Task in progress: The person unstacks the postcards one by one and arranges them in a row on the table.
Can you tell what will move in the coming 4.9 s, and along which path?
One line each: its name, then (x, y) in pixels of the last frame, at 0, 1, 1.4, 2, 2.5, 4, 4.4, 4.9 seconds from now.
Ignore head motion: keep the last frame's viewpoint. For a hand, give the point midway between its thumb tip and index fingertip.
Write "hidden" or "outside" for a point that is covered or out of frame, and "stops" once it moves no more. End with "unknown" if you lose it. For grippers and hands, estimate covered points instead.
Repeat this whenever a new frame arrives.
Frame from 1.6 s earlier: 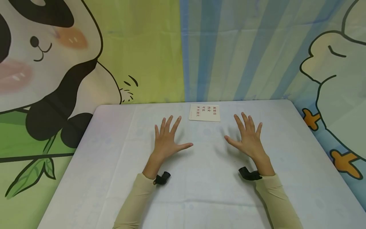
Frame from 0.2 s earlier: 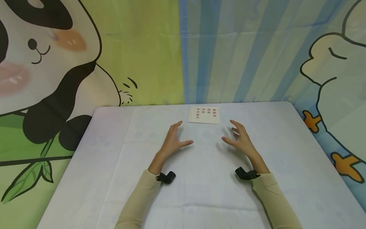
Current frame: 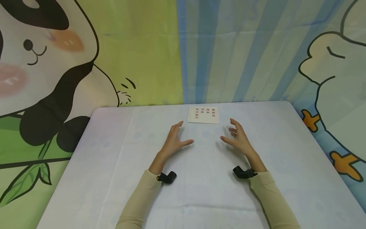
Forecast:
left hand: (187, 131) (186, 130) (187, 128) (188, 124) stops
right hand: (225, 128) (223, 128) (222, 127) (219, 126) (218, 124) stops

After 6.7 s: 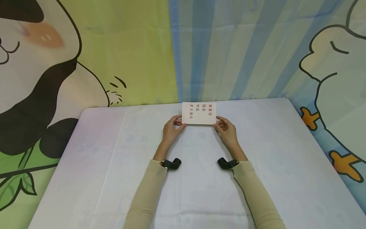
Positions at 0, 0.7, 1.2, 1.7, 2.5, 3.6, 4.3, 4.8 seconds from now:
cream postcard with red characters: (199, 113) (199, 114) (199, 115) (198, 116) (198, 118) (189, 123) (179, 125) (172, 127)
left hand: (182, 120) (182, 120) (182, 120) (182, 121) (181, 123) (171, 128) (162, 130) (154, 132)
right hand: (215, 121) (214, 121) (213, 122) (213, 123) (213, 126) (204, 131) (195, 134) (187, 135)

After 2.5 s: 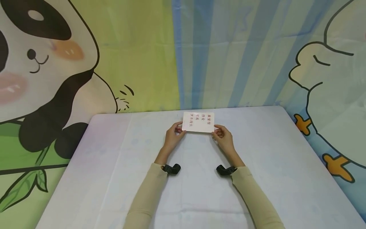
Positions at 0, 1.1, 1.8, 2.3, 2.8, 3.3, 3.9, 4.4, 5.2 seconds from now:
cream postcard with red characters: (198, 122) (190, 126) (181, 128) (174, 130) (167, 130) (160, 133) (154, 134) (150, 133) (145, 134)
left hand: (183, 127) (174, 131) (165, 133) (158, 135) (152, 136) (144, 139) (137, 140) (134, 139) (129, 140)
right hand: (212, 130) (204, 134) (196, 137) (189, 137) (182, 138) (175, 139) (168, 140) (165, 140) (160, 141)

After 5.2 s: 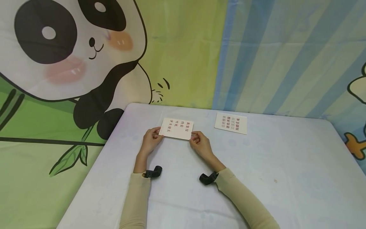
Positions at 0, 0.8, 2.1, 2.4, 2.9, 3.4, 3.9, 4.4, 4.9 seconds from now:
left hand: (160, 132) (157, 133) (157, 134) (156, 133) (157, 132) (162, 132) (167, 131) (172, 128) (180, 129)
right hand: (190, 138) (187, 137) (186, 138) (187, 140) (190, 145) (193, 146) (197, 146) (200, 146) (204, 143)

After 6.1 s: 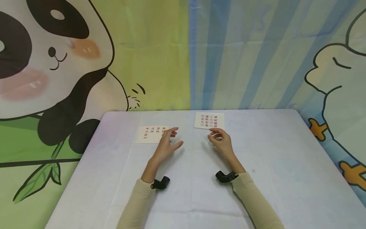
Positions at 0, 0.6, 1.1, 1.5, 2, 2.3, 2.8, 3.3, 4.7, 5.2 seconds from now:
left hand: (179, 135) (183, 137) (187, 136) (190, 135) (192, 132) (193, 130) (193, 130) stops
right hand: (208, 133) (217, 130) (220, 131) (219, 132) (222, 131) stops

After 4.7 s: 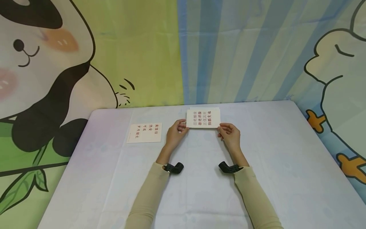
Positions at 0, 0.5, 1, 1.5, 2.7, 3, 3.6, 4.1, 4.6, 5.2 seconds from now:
cream postcard with red and gray characters: (203, 119) (203, 119) (203, 119) (201, 121) (189, 128) (184, 131) (180, 133) stops
left hand: (186, 124) (185, 125) (186, 126) (185, 127) (171, 136) (167, 139) (163, 141) stops
right hand: (218, 126) (218, 126) (218, 127) (216, 128) (204, 136) (200, 139) (196, 141) stops

